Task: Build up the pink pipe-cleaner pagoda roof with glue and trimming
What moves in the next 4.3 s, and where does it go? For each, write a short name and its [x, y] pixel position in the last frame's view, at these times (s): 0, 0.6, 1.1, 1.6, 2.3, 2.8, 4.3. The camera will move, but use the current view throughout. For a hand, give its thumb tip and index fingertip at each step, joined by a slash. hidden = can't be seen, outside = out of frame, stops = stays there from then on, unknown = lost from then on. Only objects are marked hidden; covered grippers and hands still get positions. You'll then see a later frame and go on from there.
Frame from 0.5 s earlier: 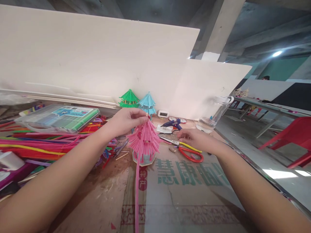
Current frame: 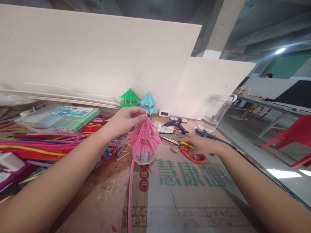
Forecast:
scissors with red and yellow handles: [193, 148] [206, 148] [190, 151] [190, 147] [183, 146] [183, 146] hidden
left hand: [150, 116]/[148, 118] [148, 114]/[147, 117] [149, 115]/[149, 117] [150, 115]/[150, 117] [150, 116]/[150, 119] [149, 115]/[148, 118] [143, 136]/[154, 113]

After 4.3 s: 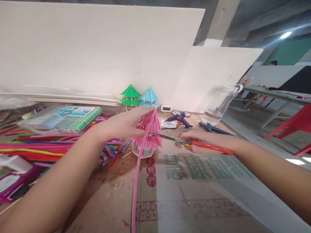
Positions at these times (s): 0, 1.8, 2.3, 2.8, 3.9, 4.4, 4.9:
pink pipe-cleaner pagoda: [147, 135] [147, 137] [146, 135] [142, 135] [143, 134] [143, 137] [137, 137]
long pink pipe cleaner strand: [137, 173] [151, 173] [146, 174] [139, 175] [130, 170] [131, 174] [128, 173]
left hand: [147, 132]/[158, 109] [149, 136]/[154, 112] [156, 117]/[155, 117] [146, 110]/[149, 112] [147, 103]/[145, 107] [150, 109]/[148, 112] [147, 108]/[146, 111]

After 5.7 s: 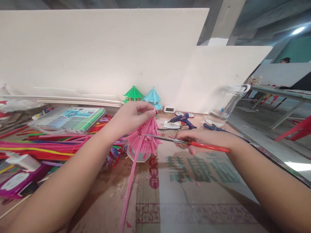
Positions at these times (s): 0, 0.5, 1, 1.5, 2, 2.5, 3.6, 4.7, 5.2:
pink pipe-cleaner pagoda: [143, 138] [149, 132] [155, 138] [153, 138] stops
scissors with red and yellow handles: [190, 143] [209, 140] [208, 135] [208, 133] [207, 132] [199, 130] [218, 134] [201, 143] [194, 140]
long pink pipe cleaner strand: [132, 175] [137, 168] [140, 166] [139, 168] [139, 167] [139, 166] [138, 171] [144, 174] [143, 174]
left hand: [157, 112]/[157, 114] [148, 105]/[147, 107] [169, 125]/[170, 109] [163, 113]/[161, 109] [168, 115]/[162, 113] [164, 109]/[159, 119] [151, 106]/[150, 106] [163, 111]/[162, 117] [161, 111]/[161, 116]
right hand: [184, 149]/[184, 149] [203, 144]/[196, 146] [200, 139]/[194, 141] [198, 138]/[192, 138] [200, 136]/[188, 129] [195, 136]/[183, 123] [209, 140]/[196, 138] [196, 143]/[193, 150] [188, 141]/[182, 146]

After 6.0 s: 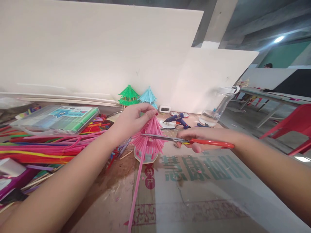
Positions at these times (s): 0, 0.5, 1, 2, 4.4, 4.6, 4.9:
pink pipe-cleaner pagoda: [148, 139] [147, 140] [145, 137] [147, 135] [142, 135] [139, 136] [139, 136]
scissors with red and yellow handles: [189, 140] [190, 144] [201, 142] [205, 142] hidden [204, 142] [194, 142]
long pink pipe cleaner strand: [138, 175] [139, 175] [146, 172] [164, 167] [150, 173] [150, 175] [151, 175]
left hand: [157, 111]/[156, 117] [156, 110]/[154, 117] [152, 108]/[151, 114] [153, 111]/[150, 116] [147, 107]/[148, 111] stops
right hand: [180, 141]/[180, 149] [194, 154]/[178, 148] [195, 148]/[190, 145] [156, 136]/[158, 129] unknown

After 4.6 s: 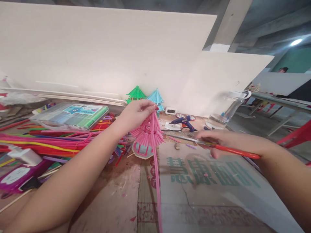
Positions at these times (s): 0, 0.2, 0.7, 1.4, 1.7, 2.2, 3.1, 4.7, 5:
scissors with red and yellow handles: [213, 145] [202, 144] [197, 142] [189, 140] [187, 139] [185, 136] [185, 136] hidden [197, 140]
long pink pipe cleaner strand: [157, 173] [158, 174] [159, 172] [158, 170] [157, 170] [158, 168] [156, 169] [145, 187] [145, 187]
right hand: [205, 153]/[197, 148] [196, 152]/[189, 146] unknown

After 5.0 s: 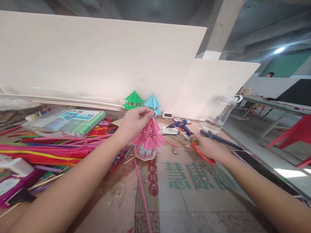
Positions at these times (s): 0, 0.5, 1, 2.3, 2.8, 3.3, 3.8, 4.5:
pink pipe-cleaner pagoda: [148, 138] [151, 138] [154, 141] [154, 141] [153, 141] [153, 143] [156, 142] [156, 141]
left hand: [155, 113]/[153, 118] [154, 110]/[152, 116] [160, 114]/[157, 120] [161, 115]/[158, 120] [159, 114]/[156, 119] [161, 115]/[160, 118] [158, 130]/[146, 133] [157, 121]/[147, 126]
right hand: [187, 145]/[189, 142] [177, 133]/[177, 136] [164, 136]/[165, 136] [166, 136]/[163, 136] [188, 118]/[187, 126] [186, 119]/[188, 125] [183, 122]/[184, 127] [181, 125]/[181, 130]

